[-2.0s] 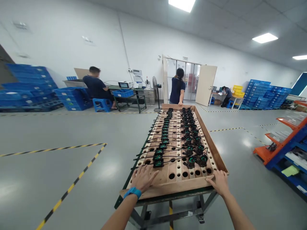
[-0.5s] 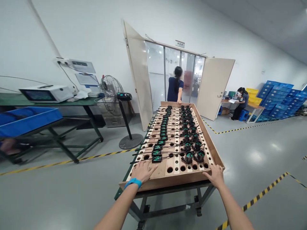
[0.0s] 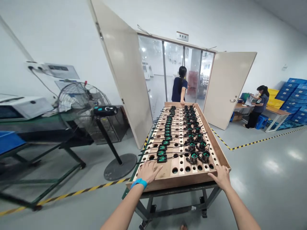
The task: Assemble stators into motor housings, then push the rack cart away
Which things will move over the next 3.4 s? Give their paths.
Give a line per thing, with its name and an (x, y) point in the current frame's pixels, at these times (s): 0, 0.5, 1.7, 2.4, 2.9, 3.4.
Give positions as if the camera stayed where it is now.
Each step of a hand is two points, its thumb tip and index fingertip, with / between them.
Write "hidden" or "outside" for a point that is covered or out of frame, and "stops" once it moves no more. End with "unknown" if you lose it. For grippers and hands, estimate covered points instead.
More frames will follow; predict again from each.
wheeled cart with wooden tray of motors: (177, 144) (159, 141) (163, 131) (173, 137) (183, 133) (192, 125)
clear plastic door curtain panel: (172, 69) (172, 69) (172, 69) (79, 83) hidden hidden
left hand: (160, 164)/(156, 160) (141, 162)/(140, 157) (148, 150)/(146, 146) (137, 113)/(121, 104) unknown
right hand: (209, 171)/(214, 168) (191, 170)/(198, 168) (193, 156)/(199, 158) (200, 161)/(205, 162) (213, 158)/(215, 159) (216, 146)/(217, 146)

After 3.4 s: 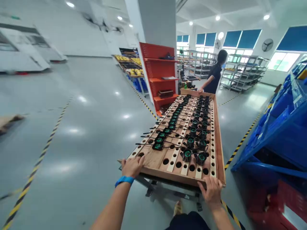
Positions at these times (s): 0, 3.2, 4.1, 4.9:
wheeled cart with wooden tray of motors: (185, 135) (172, 130) (189, 115) (196, 113)
left hand: (144, 157)/(143, 158) (161, 159)/(157, 150) (196, 140)/(190, 138) (208, 132)/(201, 132)

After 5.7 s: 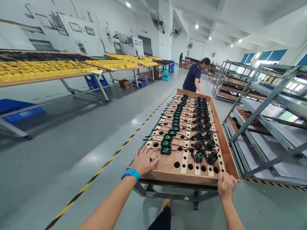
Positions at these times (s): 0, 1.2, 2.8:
wheeled cart with wooden tray of motors: (187, 134) (188, 134) (194, 135)
left hand: (159, 157)/(157, 151) (163, 160)/(160, 154) (168, 156)/(165, 151)
right hand: (221, 172)/(220, 175) (220, 172)/(224, 175) (224, 165)/(225, 169)

